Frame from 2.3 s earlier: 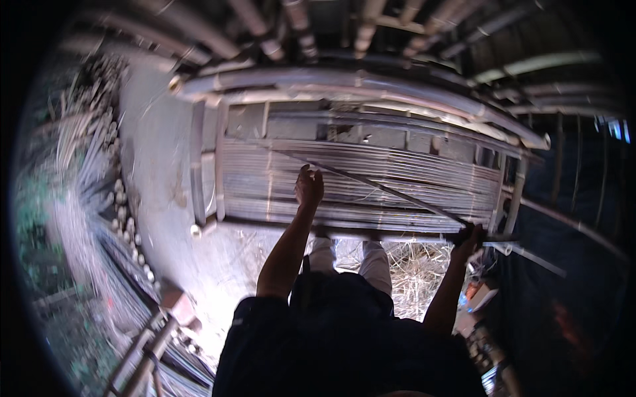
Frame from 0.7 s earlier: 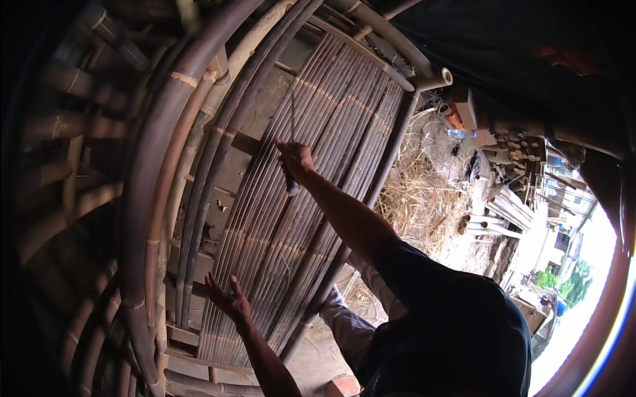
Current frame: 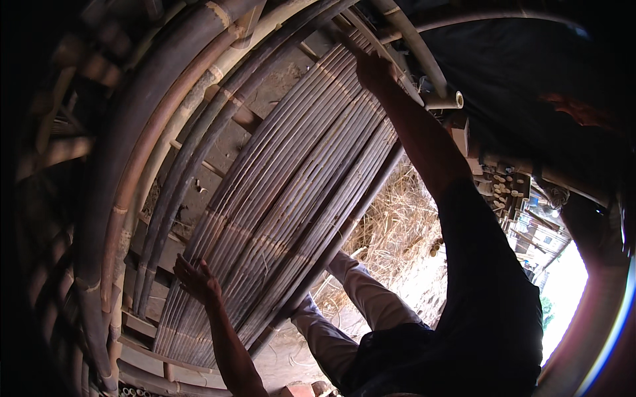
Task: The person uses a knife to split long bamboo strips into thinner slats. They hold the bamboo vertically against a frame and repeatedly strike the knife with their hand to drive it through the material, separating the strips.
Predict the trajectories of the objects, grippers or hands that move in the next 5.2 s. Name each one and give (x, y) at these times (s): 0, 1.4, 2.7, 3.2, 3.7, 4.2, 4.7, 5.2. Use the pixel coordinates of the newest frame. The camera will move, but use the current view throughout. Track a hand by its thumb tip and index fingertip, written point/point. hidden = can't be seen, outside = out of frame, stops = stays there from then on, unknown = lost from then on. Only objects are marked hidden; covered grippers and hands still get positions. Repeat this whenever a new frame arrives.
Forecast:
large knife with dark handle: (350, 46) (405, 263) (494, 384) (456, 394) (446, 350) (461, 355) (501, 393) (501, 396)
long bamboo strip: (211, 134) (253, 263) (531, 378) outside outside (501, 389) (497, 395) (495, 396)
left hand: (202, 259)/(179, 255) (226, 359)/(217, 355) unknown
right hand: (359, 68)/(354, 51) (392, 277)/(396, 288) outside/(468, 396) outside (430, 364)/(437, 352) (447, 367)/(454, 358) (484, 396)/(494, 394) outside/(492, 396)

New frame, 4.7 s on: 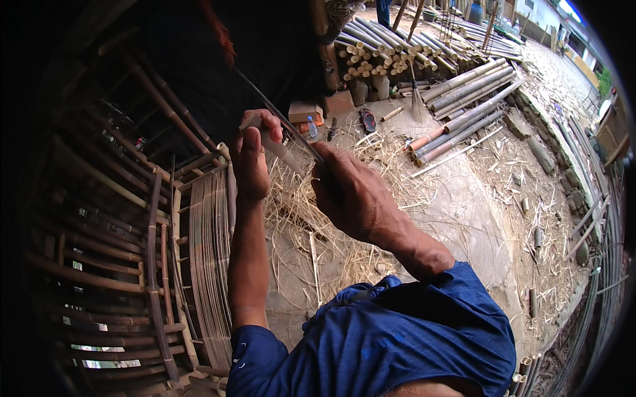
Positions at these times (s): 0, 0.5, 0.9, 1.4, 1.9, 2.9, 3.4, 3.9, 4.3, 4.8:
large knife with dark handle: (288, 124) (259, 139) (257, 137) (268, 108) (287, 98) (298, 139) (241, 150) (236, 169) (268, 212) (269, 218)
long bamboo strip: (276, 147) (276, 154) (276, 156) (280, 128) (290, 96) (302, 105) (192, 131) (214, 165) (217, 175) (209, 181)
left hand: (251, 130)/(272, 122) (245, 138)/(272, 136) (242, 137)/(272, 136) (106, 76)/(69, 80) (270, 54)/(261, 35) (262, 65)/(251, 51) (178, 85)/(165, 82) (201, 113)/(190, 122) (196, 117)/(186, 122) (181, 119)/(172, 125)
right hand: (321, 183)/(316, 146) (311, 192)/(299, 159) (311, 190)/(300, 157) (314, 167)/(316, 143) (318, 142)/(325, 132) (319, 169)/(321, 160) (272, 176)/(254, 145) (271, 195)/(263, 177) (292, 227)/(288, 218) (289, 229)/(289, 224)

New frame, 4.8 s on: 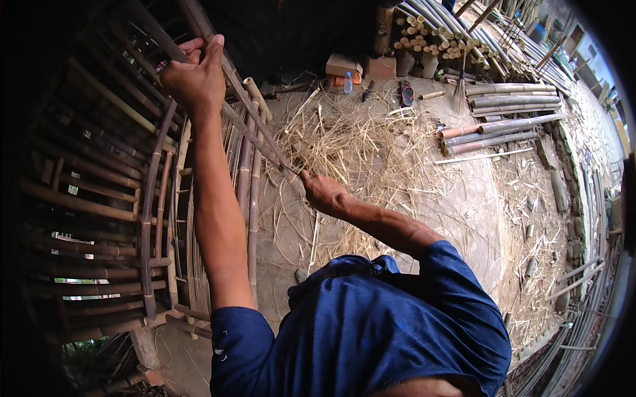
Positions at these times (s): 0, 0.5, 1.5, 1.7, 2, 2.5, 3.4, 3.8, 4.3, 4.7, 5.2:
large knife with dark handle: (291, 170) (318, 194) (299, 191) (303, 192) (313, 206) (319, 208) (262, 226) (154, 172) (197, 157) (221, 167) (203, 164)
long bamboo strip: (238, 117) (260, 105) (243, 130) (248, 129) (252, 136) (255, 149) (128, 180) (128, 195) (165, 161) (188, 156) (188, 175)
split bamboo slat: hidden hidden hidden hidden hidden hidden hidden (122, 250) (163, 159) (190, 167) (176, 161)
left hand: (221, 38)/(206, 43) (245, 42)/(202, 36) (272, 118)/(261, 127) (253, 98)/(243, 109) (243, 74)/(231, 85) (231, 72)/(220, 83) (98, 141)/(96, 153) (91, 160)/(91, 170) (166, 178)/(162, 183) (187, 193)/(182, 196) (179, 216)/(185, 224)
right hand: (311, 187)/(311, 181) (327, 204)/(328, 201) (320, 213)/(324, 206) (320, 217)/(328, 214) (330, 222)/(331, 219) (334, 225)/(334, 222) (258, 237)/(256, 219) (154, 218)/(161, 205) (185, 177)/(193, 181) (210, 179)/(212, 185) (192, 173)/(199, 177)

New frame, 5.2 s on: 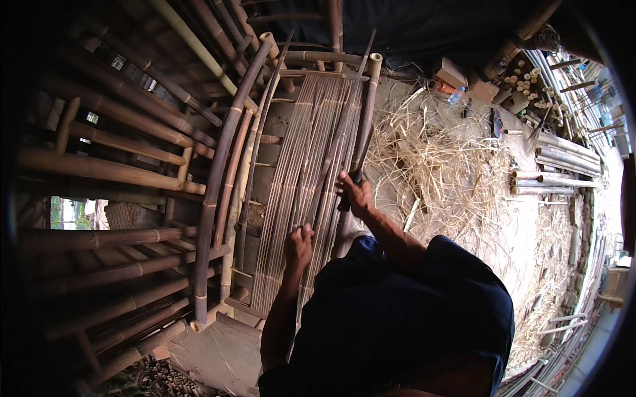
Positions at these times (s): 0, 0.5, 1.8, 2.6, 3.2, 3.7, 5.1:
large knife with dark handle: (360, 164) (334, 165) (259, 213) (266, 116) (274, 83) (338, 51) (258, 115)
long bamboo strip: (326, 169) (293, 181) (255, 211) (263, 206) (266, 195) (264, 190) (261, 201)
split bamboo slat: (348, 159) (319, 191) (264, 216) stops
left hand: (307, 226)/(309, 234) (275, 251)/(271, 246) (269, 229)/(270, 224) (284, 289)/(272, 271) (289, 309)/(277, 292) (277, 297)/(276, 287) (286, 291)/(266, 267)
right hand: (343, 173)/(344, 177) (308, 179)/(312, 181) (280, 219)/(297, 204) (283, 134)/(308, 130) (290, 91)/(310, 90) (328, 38)/(340, 57) (284, 126)/(290, 108)

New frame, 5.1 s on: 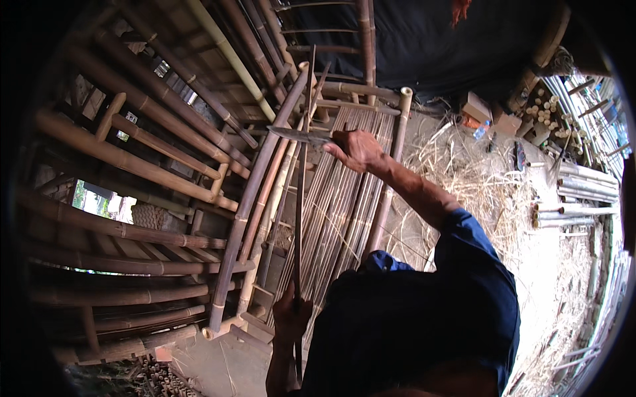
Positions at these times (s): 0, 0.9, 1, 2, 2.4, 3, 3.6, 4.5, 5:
large knife with dark handle: (303, 136) (273, 227) (270, 234) (324, 105) (363, 100) (262, 230) (272, 165) (385, 55) (317, 233)
long bamboo strip: (299, 213) (272, 222) (276, 218) (307, 210) (296, 219) (264, 209) (281, 217) (324, 199) (313, 225)
left hand: (311, 300)/(295, 275) (277, 230)/(279, 224) (282, 223)/(282, 216) (307, 320)/(298, 297) (297, 301)/(298, 303) (282, 224)/(263, 205) (299, 314)/(282, 284) (309, 345)/(296, 318) (315, 319)/(302, 294)
right hand: (326, 148)/(332, 133) (297, 234)/(317, 221) (298, 239)/(312, 224) (340, 110)/(359, 105) (352, 102)/(360, 109) (288, 237)/(299, 211) (297, 163)/(315, 155) (368, 49)/(383, 64) (339, 200)/(358, 183)

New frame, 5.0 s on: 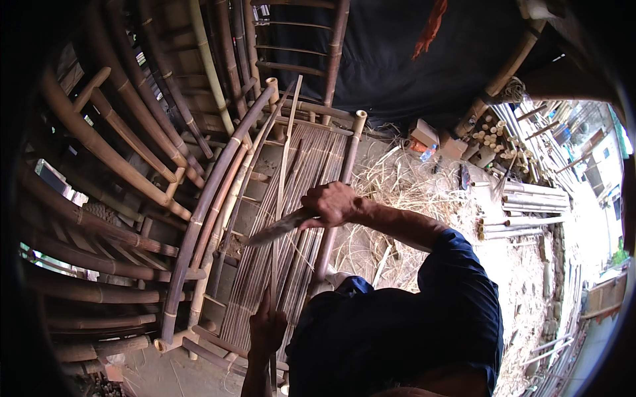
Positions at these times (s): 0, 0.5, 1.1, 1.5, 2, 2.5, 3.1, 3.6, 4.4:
large knife with dark handle: (280, 227) (317, 187) (407, 178) (406, 191) (408, 165) (384, 202) (447, 137) (381, 250) (391, 235)
long bamboo strip: (277, 218) (308, 229) (389, 236) (408, 246) (399, 265) (377, 272) (393, 293) outside (375, 271)
left hand: (282, 315)/(266, 290) (303, 344)/(295, 322) (383, 350)/(369, 330) (404, 351)/(392, 329) (388, 370)/(379, 349) (371, 389)/(361, 370) outside/(354, 391) outside/(263, 396) (370, 320)/(369, 309)
right hand: (304, 194)/(320, 181) (336, 203)/(342, 185) (404, 203)/(407, 190) (420, 198)/(423, 193) (410, 186)/(411, 190) (389, 226)/(394, 211) (441, 156)/(443, 158) (378, 257)/(376, 252) (388, 241)/(380, 244)

